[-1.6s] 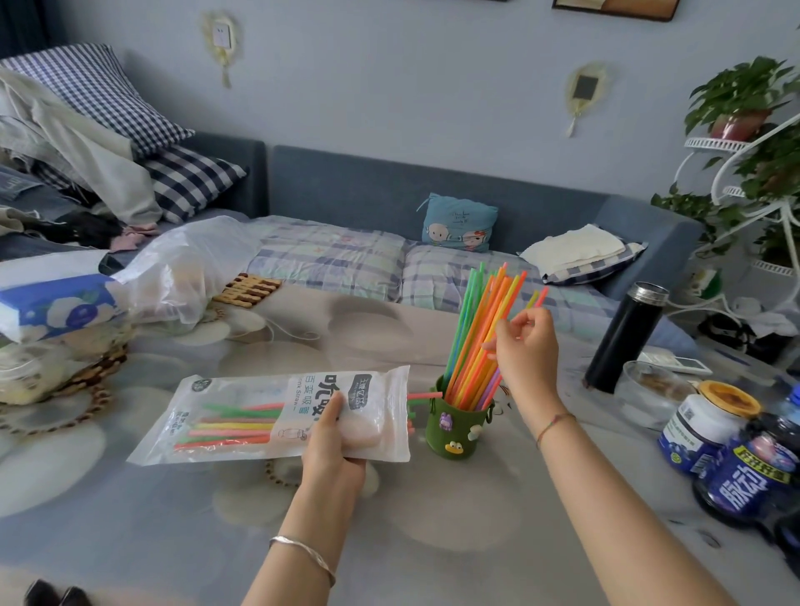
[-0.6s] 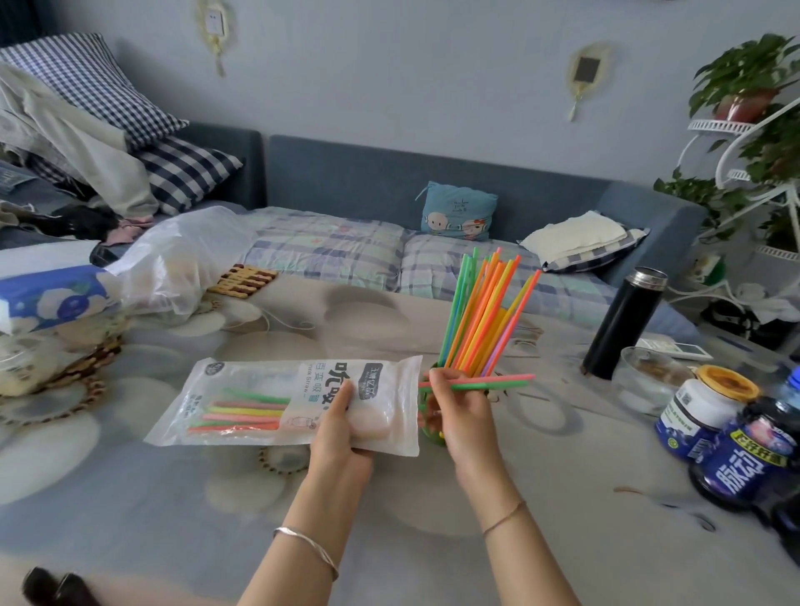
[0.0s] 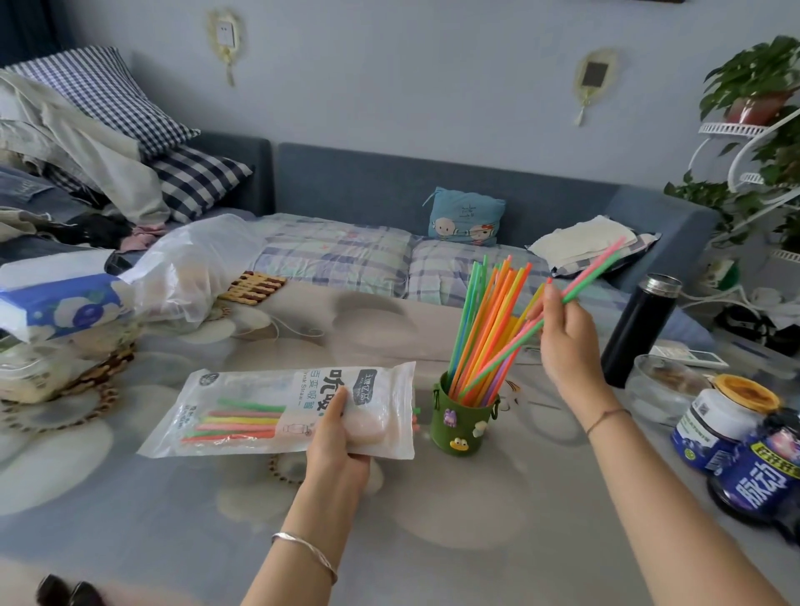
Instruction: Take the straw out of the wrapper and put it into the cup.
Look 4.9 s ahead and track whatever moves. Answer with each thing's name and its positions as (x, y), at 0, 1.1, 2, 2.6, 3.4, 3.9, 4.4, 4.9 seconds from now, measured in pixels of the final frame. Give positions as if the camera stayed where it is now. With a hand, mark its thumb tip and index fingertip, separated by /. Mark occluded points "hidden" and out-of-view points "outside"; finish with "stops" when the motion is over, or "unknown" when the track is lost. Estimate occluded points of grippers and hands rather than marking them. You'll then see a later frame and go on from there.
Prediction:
clear plastic straw wrapper: (286, 411) (310, 342) (278, 413) (287, 408) (299, 415) (297, 417) (278, 412) (281, 409)
pair of pink and green straws: (541, 320) (521, 340) (521, 340) (521, 340) (521, 340) hidden hidden hidden
bunch of purple, green and pink straws: hidden (344, 377) (394, 406) (428, 401) (511, 402) (543, 369) (530, 311) (490, 341)
left hand: (354, 386)/(348, 384) (393, 377)/(376, 372) (340, 382)/(346, 376) (354, 385)/(356, 381) (364, 395)/(366, 392) (361, 393)/(362, 392) (344, 386)/(343, 385) (348, 385)/(346, 382)
right hand: (550, 284)/(527, 320) (446, 410)/(415, 396) (507, 371)/(503, 385) (511, 367)/(507, 378) (510, 368)/(489, 389) (514, 336)/(497, 364) (493, 303)/(491, 331) (465, 318)/(499, 332)

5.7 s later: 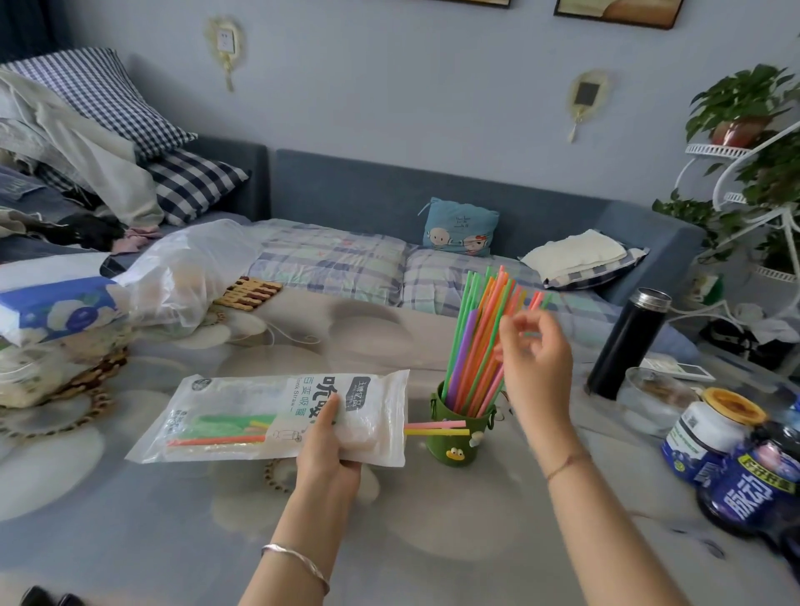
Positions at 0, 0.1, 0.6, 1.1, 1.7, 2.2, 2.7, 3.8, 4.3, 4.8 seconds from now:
clear plastic straw wrapper: (278, 419) (275, 417) (312, 327) (274, 391) (279, 405) (304, 417) (295, 411) (265, 414) stops
bunch of green, pink and yellow straws: (319, 427) (318, 426) (353, 381) (343, 412) (440, 417) (498, 417) (530, 409) (498, 348) (493, 354) (506, 359)
bunch of orange, yellow and green straws: hidden hidden hidden hidden (308, 432) (336, 442) (331, 436) (306, 434) stops
left hand: (348, 394)/(344, 393) (346, 393)/(341, 392) (393, 380)/(379, 373) (340, 379)/(332, 376) (347, 392)/(342, 390) (374, 403)/(370, 407) (368, 404)/(360, 404) (336, 393)/(329, 394) stops
right hand: (502, 318)/(504, 323) (487, 362)/(476, 370) (426, 428)/(408, 425) (414, 410)/(416, 426) (473, 392)/(467, 398) (464, 388)/(454, 401) (479, 381)/(475, 395) (468, 344)/(471, 343) (483, 310)/(502, 300) (485, 301)/(522, 245)

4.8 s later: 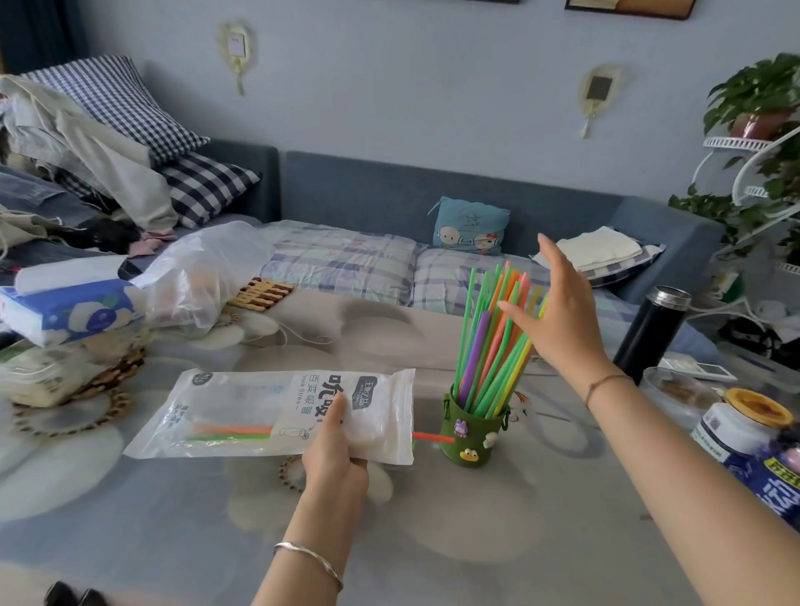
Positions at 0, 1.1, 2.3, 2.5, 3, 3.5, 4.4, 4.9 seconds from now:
clear plastic straw wrapper: (280, 415) (337, 325) (292, 403) (283, 404) (293, 402) (288, 398) (329, 372) (330, 360)
bunch of orange, yellow and green straws: (321, 435) (369, 395) (517, 404) (600, 372) (518, 335) (500, 347) (485, 344) (485, 344)
left hand: (352, 394)/(346, 396) (398, 383)/(386, 375) (358, 389)/(357, 383) (347, 388)/(343, 382) (356, 387)/(353, 379) (351, 383)/(345, 376) (374, 387)/(378, 377) (336, 372)/(343, 368)
right hand: (499, 301)/(536, 243) (409, 453)/(391, 451) (516, 379)/(489, 409) (598, 347)/(563, 371) (486, 344)/(499, 373) (471, 343)/(502, 362) (447, 392)/(431, 410) (423, 416)/(417, 425)

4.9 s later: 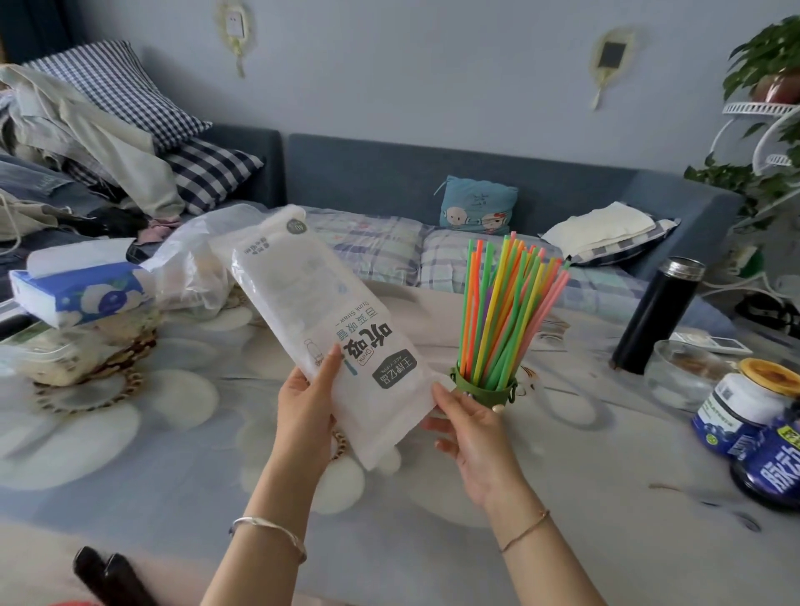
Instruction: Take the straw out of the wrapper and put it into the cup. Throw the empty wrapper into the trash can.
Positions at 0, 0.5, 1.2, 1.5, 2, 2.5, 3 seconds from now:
clear plastic straw wrapper: (335, 334) (328, 338) (393, 341) (347, 336) (19, 425) outside outside
left hand: (341, 345)/(348, 341) (311, 342)/(328, 340) (335, 368)/(349, 371) (287, 365)/(280, 391) outside outside outside
right hand: (428, 387)/(423, 395) (393, 406)/(392, 418) (424, 373)/(429, 386) (389, 380)/(414, 394) (105, 474)/(154, 436) outside outside

